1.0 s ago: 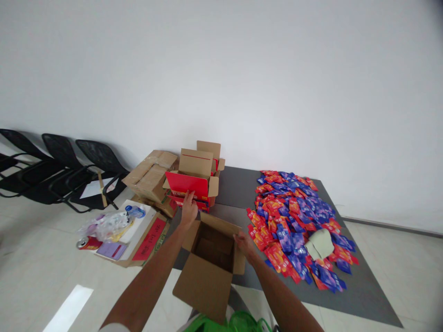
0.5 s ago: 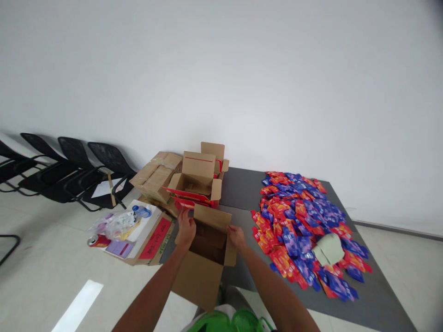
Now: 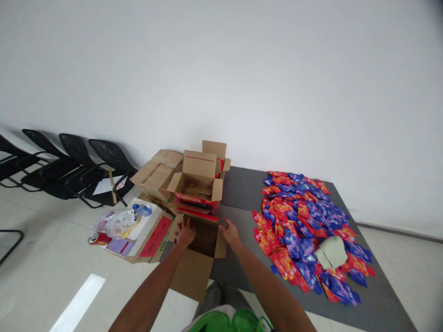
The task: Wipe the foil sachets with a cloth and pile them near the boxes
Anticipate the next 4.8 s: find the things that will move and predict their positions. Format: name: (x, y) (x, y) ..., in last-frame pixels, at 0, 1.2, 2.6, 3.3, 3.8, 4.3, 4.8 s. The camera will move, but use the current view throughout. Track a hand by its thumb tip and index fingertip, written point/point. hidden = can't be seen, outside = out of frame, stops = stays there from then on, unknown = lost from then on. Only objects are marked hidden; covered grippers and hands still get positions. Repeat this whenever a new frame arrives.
open red cardboard box: (198, 242) (183, 231) (192, 227) stops
left hand: (194, 226)/(192, 218) (213, 227)/(215, 218) (276, 243)/(270, 226) (288, 237)/(283, 224) (286, 237)/(281, 224) (285, 240)/(282, 227) (285, 242)/(282, 229)
right hand: (222, 226)/(223, 221) (231, 230)/(231, 229) (298, 247)/(294, 235) (296, 240)/(295, 229) (292, 240)/(292, 229) (291, 242)/(292, 232) (290, 243)/(291, 233)

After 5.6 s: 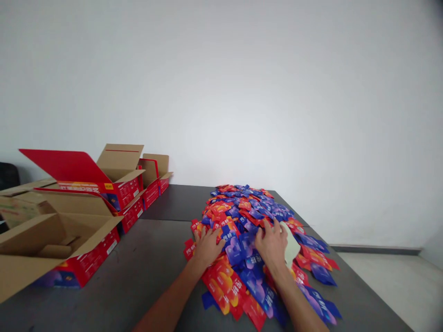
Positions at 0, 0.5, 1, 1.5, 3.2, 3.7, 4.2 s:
pale green cloth: (290, 244) (283, 234) (237, 213) (209, 232) (214, 260) (220, 256) (221, 256)
red-orange foil sachet: hidden (214, 233) (205, 230) (196, 228) hidden hidden (207, 240)
right hand: (260, 229)/(264, 221) (275, 239)/(277, 227) (244, 225)/(240, 208) (211, 248)/(205, 233) (211, 243)/(203, 232) (219, 239)/(213, 226) (220, 237)/(214, 225)

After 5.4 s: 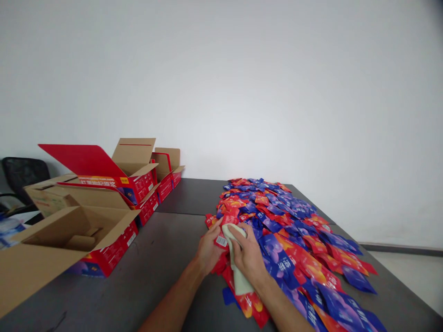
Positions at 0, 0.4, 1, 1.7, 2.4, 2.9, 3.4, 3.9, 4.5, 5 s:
pale green cloth: (237, 259) (237, 264) (239, 265) (240, 265) (240, 266) (236, 270) (237, 270) (240, 254) (242, 258) (245, 254)
red-orange foil sachet: (224, 233) (228, 230) (226, 234) (195, 222) (182, 230) stops
red-orange foil sachet: hidden hidden hidden (209, 249) (209, 249) (213, 229) (216, 233) (227, 230) (227, 236) (229, 238)
left hand: (221, 226)/(223, 217) (221, 227)/(221, 217) (224, 234)/(226, 219) (193, 230)/(198, 219) (205, 239)/(208, 237) (215, 226)/(216, 225) (219, 225)/(216, 220) (233, 242)/(230, 218) (228, 249)/(228, 218) (228, 250)/(235, 225)
right hand: (236, 239)/(229, 226) (233, 242)/(225, 231) (234, 240)/(227, 228) (236, 240)/(230, 228) (236, 240)/(230, 229) (228, 244)/(225, 230) (228, 242)/(228, 228) (239, 231)/(242, 216) (236, 236)/(231, 226) (243, 231)/(240, 219)

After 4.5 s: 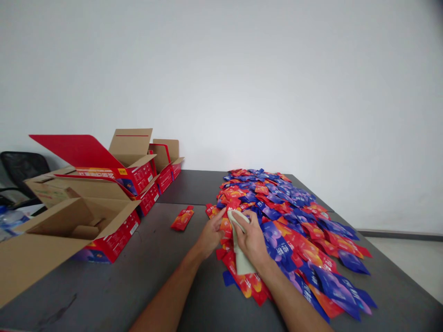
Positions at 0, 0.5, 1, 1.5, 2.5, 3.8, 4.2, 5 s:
pale green cloth: (241, 244) (244, 241) (239, 252) (238, 254) (243, 241) (240, 255) (241, 251) (238, 252)
red-orange foil sachet: (226, 224) (228, 225) (228, 216) (221, 210) (231, 224) (193, 213) (193, 222) (193, 222)
left hand: (228, 236)/(228, 207) (228, 236)/(234, 214) (226, 232)/(226, 206) (221, 224)/(216, 201) (232, 241)/(238, 214) (196, 223)/(198, 210) (214, 221)/(210, 223) (224, 216)/(225, 210)
right hand: (235, 224)/(230, 214) (242, 219)/(239, 208) (231, 228)/(226, 217) (229, 230)/(222, 221) (241, 220)/(237, 209) (233, 229)/(227, 220) (238, 226)/(233, 218) (232, 226)/(227, 217)

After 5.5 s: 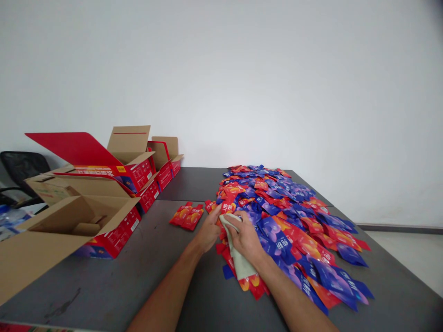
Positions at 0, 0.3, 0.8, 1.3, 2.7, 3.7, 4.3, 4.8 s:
pale green cloth: (237, 249) (244, 235) (237, 252) (234, 246) (237, 248) (239, 249) (239, 248) (238, 245)
red-orange foil sachet: (226, 212) (229, 224) (227, 210) (214, 213) (229, 211) (194, 209) (193, 214) (193, 214)
left hand: (227, 232)/(228, 203) (228, 240)/(237, 211) (225, 231)/(227, 204) (220, 212)/(215, 205) (227, 220)/(230, 207) (207, 217)/(207, 208) (220, 222)/(218, 218) (216, 212)/(209, 200)
right hand: (229, 224)/(223, 216) (243, 214)/(240, 203) (228, 228)/(220, 221) (231, 222)/(227, 210) (231, 224)/(224, 216) (233, 224)/(228, 215) stops

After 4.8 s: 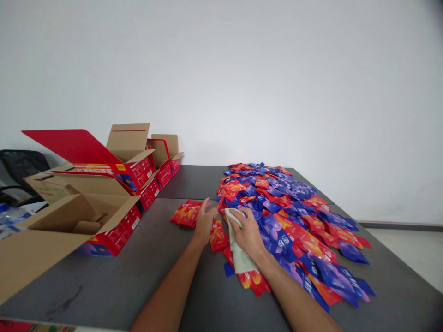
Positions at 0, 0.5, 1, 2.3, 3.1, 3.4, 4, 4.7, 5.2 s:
pale green cloth: (239, 243) (240, 239) (240, 245) (241, 235) (235, 249) (243, 235) (239, 249) (240, 248) (236, 253)
red-orange foil sachet: (215, 212) (224, 216) (226, 213) (225, 210) (230, 210) (228, 223) (206, 208) (190, 209) (190, 209)
red-orange foil sachet: (218, 237) (218, 237) (218, 237) (218, 237) (218, 237) (218, 237) (218, 237) (216, 237) (206, 223)
left hand: (217, 210)/(210, 198) (225, 214)/(228, 200) (228, 230)/(230, 201) (223, 214)/(219, 201) (223, 226)/(229, 202) (229, 233)/(235, 207) (206, 213)/(207, 199) (217, 227)/(210, 222) (215, 209)/(214, 208)
right hand: (233, 219)/(228, 211) (237, 217)/(233, 207) (233, 220)/(228, 211) (242, 211)/(240, 202) (228, 224)/(221, 215) (242, 213)/(239, 203) (232, 224)/(225, 215) (233, 222)/(227, 214) (226, 228)/(218, 221)

